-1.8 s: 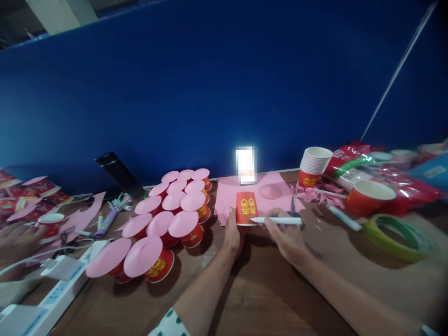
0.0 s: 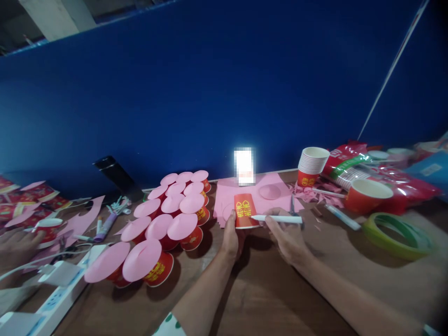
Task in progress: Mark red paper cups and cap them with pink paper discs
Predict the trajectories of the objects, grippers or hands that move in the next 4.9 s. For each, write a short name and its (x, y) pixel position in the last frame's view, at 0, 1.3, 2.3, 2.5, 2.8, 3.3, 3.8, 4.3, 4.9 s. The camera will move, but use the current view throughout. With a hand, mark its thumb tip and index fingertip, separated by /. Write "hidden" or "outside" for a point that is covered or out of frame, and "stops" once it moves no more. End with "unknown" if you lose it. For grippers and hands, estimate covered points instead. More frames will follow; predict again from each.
white marker pen: (277, 218) (277, 220) (276, 223) (273, 226) (274, 226) (278, 225) (276, 227) stops
left hand: (236, 209)/(246, 203) (235, 208)/(246, 203) (236, 209)/(247, 207) (237, 208)/(248, 208) (236, 209)/(247, 210) (235, 209)/(247, 211) (234, 208)/(248, 210) (234, 210)/(248, 211) (236, 210)/(248, 215)
right hand: (265, 216)/(266, 219) (264, 218)/(264, 221) (263, 221)/(263, 223) (261, 223)/(262, 225) (261, 223)/(262, 225) (264, 223)/(264, 223) (264, 225)/(263, 226) stops

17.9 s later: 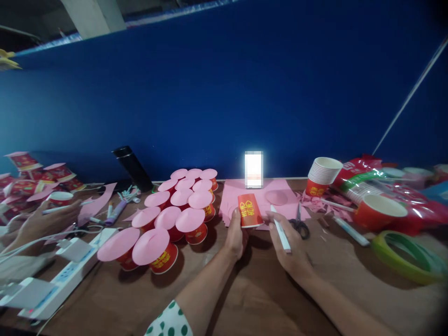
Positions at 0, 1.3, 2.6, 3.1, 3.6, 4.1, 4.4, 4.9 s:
red paper cup with gold print: (249, 210) (250, 216) (253, 218) stops
white marker pen: (281, 231) (275, 227) (276, 230) (275, 231) (275, 228) (282, 229) (293, 231) (286, 229)
right hand: (272, 224)/(266, 214) (268, 226)/(262, 213) (267, 229)/(264, 215) (265, 229)/(264, 215) (266, 227)/(265, 213) (274, 224)/(270, 209) (283, 226)/(275, 216) (278, 226)/(273, 220)

